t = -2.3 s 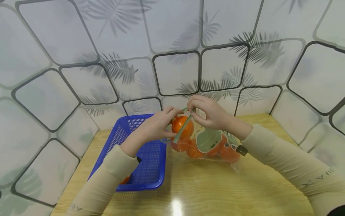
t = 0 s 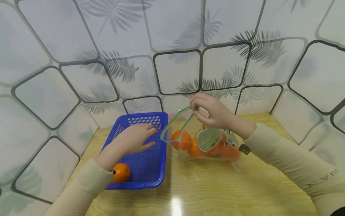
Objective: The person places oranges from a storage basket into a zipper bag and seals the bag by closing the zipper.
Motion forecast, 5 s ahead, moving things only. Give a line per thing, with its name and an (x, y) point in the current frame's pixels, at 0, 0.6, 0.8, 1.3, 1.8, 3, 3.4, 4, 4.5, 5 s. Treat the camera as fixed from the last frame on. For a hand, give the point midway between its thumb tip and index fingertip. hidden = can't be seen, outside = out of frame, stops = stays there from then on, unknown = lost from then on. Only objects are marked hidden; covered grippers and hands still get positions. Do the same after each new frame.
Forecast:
orange: (121, 173) (121, 173) (121, 173) (121, 173) (121, 173) (123, 177) (123, 174) (128, 161) (141, 146) (162, 133)
left hand: (156, 138) (146, 145) (144, 148) (136, 157) (130, 168) (126, 174) (124, 172) (130, 160) (142, 145) (161, 134)

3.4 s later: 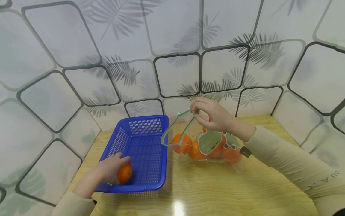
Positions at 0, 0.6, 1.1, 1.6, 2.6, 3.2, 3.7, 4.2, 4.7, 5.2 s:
clear zipper bag with green dinosaur print: (205, 140) (205, 140) (204, 140) (204, 140) (205, 140) (205, 141) (204, 139) (205, 139) (205, 137) (200, 135)
orange: (123, 173) (128, 160) (141, 145) (160, 133) (181, 129) (183, 129) hidden hidden hidden hidden
left hand: (126, 174) (131, 161) (143, 147) (162, 136) (181, 130) (178, 130) (181, 136) (179, 138) (176, 134) (169, 120)
right hand: (194, 115) (193, 115) (192, 115) (192, 115) (192, 115) (191, 115) (191, 114) (193, 111) (195, 108) (196, 105)

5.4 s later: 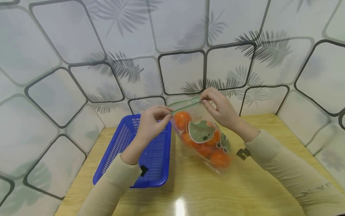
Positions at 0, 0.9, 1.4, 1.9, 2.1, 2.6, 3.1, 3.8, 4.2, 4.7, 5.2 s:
clear zipper bag with green dinosaur print: (202, 134) (195, 140) (189, 145) (188, 144) (189, 142) (192, 139) (195, 132) stops
left hand: (172, 115) (179, 105) (169, 104) (159, 103) (158, 103) (158, 101) (158, 98) (157, 102) (159, 102) (172, 100) (192, 99)
right hand: (202, 101) (206, 93) (207, 101) (215, 103) (217, 101) (222, 98) (228, 95) (229, 103) (227, 103) (225, 104) (225, 107)

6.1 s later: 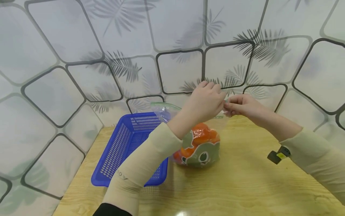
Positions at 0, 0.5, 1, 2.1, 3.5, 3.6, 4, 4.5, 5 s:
left hand: (220, 101) (222, 104) (220, 103) (197, 102) (166, 107) (163, 107) (162, 106) (164, 106) (169, 111)
right hand: (223, 108) (223, 109) (224, 109) (230, 98) (233, 98) (233, 98) (231, 97) (225, 109) (223, 112)

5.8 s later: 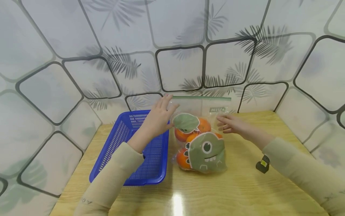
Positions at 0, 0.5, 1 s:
left hand: (177, 115) (187, 137) unknown
right hand: (218, 118) (214, 131) unknown

